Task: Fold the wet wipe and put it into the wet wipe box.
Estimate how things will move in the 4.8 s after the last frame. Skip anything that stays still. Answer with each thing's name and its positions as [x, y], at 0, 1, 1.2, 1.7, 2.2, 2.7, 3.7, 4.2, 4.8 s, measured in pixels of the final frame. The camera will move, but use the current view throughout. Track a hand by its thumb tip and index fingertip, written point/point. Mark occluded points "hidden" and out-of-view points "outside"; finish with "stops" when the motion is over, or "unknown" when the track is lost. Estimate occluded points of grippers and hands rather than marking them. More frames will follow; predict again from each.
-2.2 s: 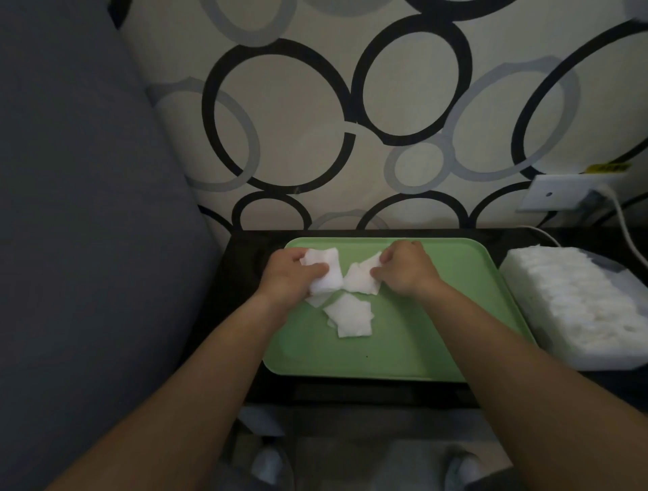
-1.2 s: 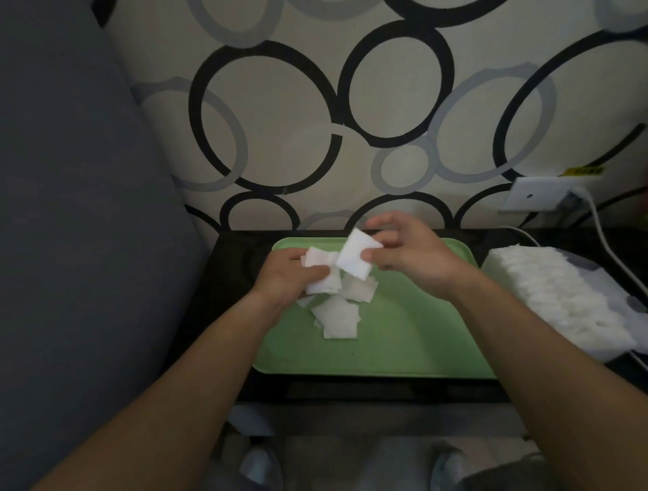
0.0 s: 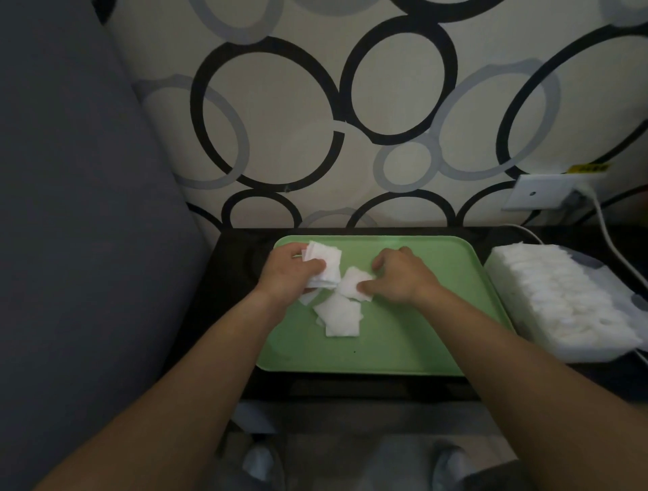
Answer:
stack of white square wipes: [323, 264] [336, 265] [340, 265] [344, 258] [342, 270] [354, 275] [310, 262] [326, 262] [368, 266]
white square wipe: [355, 283] [351, 261] [353, 262] [359, 253] [365, 267] [363, 274] hidden hidden hidden
white square wipe: [338, 313] [338, 313] [338, 313] [338, 313] [338, 313] [338, 313] [337, 312] [354, 260] [377, 267]
left hand: [322, 264]/[319, 251] [344, 262]/[339, 252] [334, 255]/[341, 251] [343, 274]/[332, 248] [346, 283]/[345, 261] [350, 280]/[359, 264] [313, 257]/[309, 245] [342, 264]/[331, 254] [369, 268]/[374, 259]
right hand: [358, 288]/[374, 272] [358, 267]/[364, 249] [359, 267]/[366, 249] [368, 256]/[373, 244] [370, 261]/[364, 253] [360, 271]/[367, 259] [335, 306]/[338, 295] [356, 262]/[358, 247] [370, 265]/[382, 252]

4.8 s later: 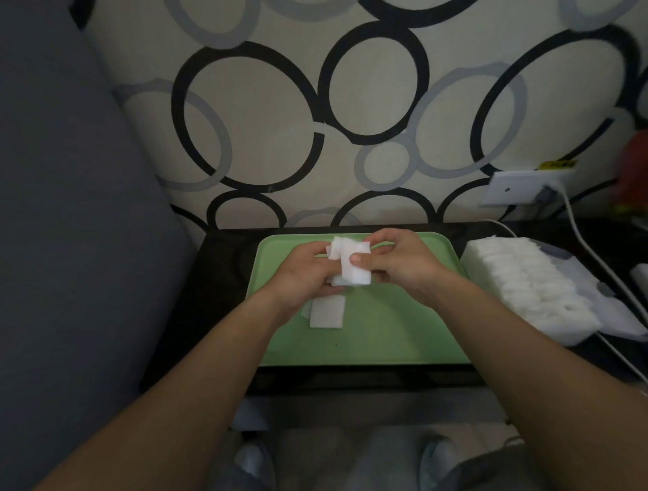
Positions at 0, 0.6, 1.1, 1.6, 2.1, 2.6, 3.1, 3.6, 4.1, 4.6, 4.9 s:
stack of white square wipes: [347, 261] [461, 259] [589, 282] [587, 288] [547, 297] hidden hidden hidden hidden hidden hidden
white square wipe: hidden [294, 284] [294, 284] [294, 284] [294, 284] [294, 284] [294, 284] [295, 279] [294, 279] [343, 278] [365, 281]
left hand: [348, 264]/[353, 254] [442, 282]/[430, 263] [555, 332]/[513, 241] [535, 329]/[516, 239] [503, 288]/[510, 237] [510, 304]/[513, 236] [500, 281]/[478, 229] [292, 286]/[282, 262] [295, 289]/[291, 277] [343, 275]/[336, 270] [365, 277]/[347, 267]
right hand: [349, 261]/[361, 248] [456, 263]/[457, 254] [589, 285]/[583, 272] [588, 292]/[583, 279] [554, 309]/[550, 290] [520, 311]/[512, 302] [525, 296]/[530, 299] [337, 301]/[343, 282] [327, 307]/[323, 293] [349, 279]/[342, 272] [362, 262]/[354, 270]

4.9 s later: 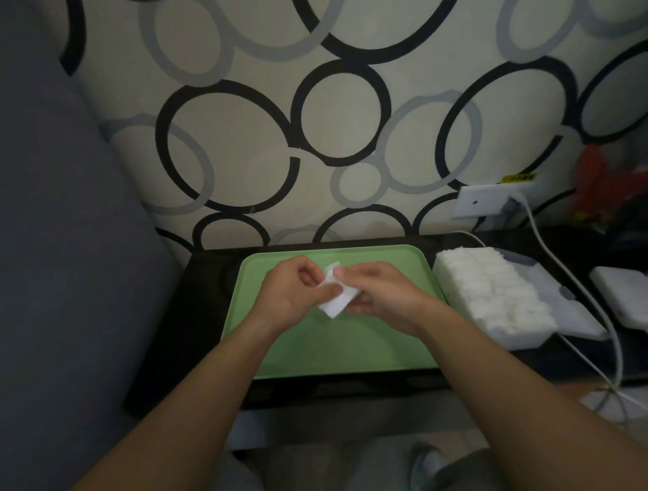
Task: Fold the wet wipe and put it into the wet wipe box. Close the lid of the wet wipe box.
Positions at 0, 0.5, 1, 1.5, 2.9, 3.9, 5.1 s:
white square wipe: [337, 293] [386, 290] [407, 274] [417, 274] [576, 289] hidden hidden
clear plastic wipe box with hinged lid: [494, 298] [494, 298] [494, 298] [494, 298] [494, 298] [494, 298] [377, 282]
left hand: [338, 289]/[321, 281] [364, 271]/[368, 276] [397, 262]/[398, 260] [407, 272]/[400, 268] [539, 327]/[523, 253] [523, 313]/[505, 254] [345, 242]/[338, 255]
right hand: [334, 275]/[329, 283] [388, 300]/[385, 283] [408, 284]/[405, 275] [416, 274]/[416, 267] [565, 297]/[546, 283] [546, 319]/[517, 327] [426, 260]/[415, 248]

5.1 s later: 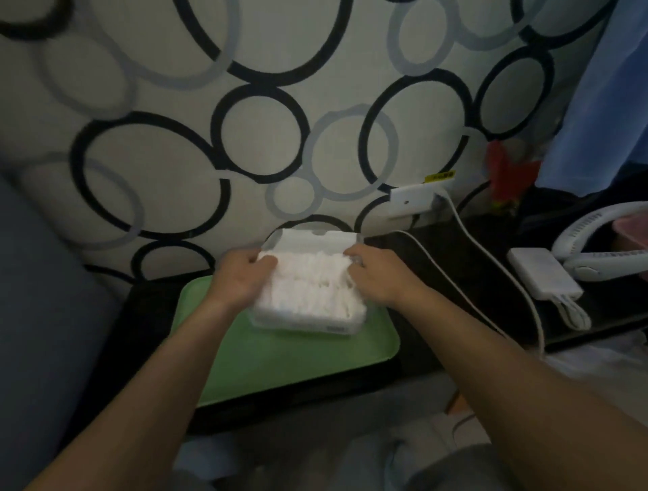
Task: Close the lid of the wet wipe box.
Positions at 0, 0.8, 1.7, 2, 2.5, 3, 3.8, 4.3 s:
clear plastic wipe box with hinged lid: [309, 292] [264, 317] [272, 321] [268, 326] [277, 306] [274, 305] [272, 301] [268, 299]
left hand: [274, 257]/[271, 271] [263, 311]/[262, 280] [219, 300]/[227, 287] [234, 319]/[231, 294] [248, 323]/[225, 284] [240, 310]/[224, 278] [238, 322]/[247, 282] [259, 330]/[251, 281]
right hand: [351, 264]/[343, 253] [263, 315]/[265, 279] [317, 282]/[301, 270] [304, 301]/[304, 282] [311, 317]/[326, 295] [315, 324]/[318, 308] [309, 316]/[302, 289] [289, 319]/[301, 291]

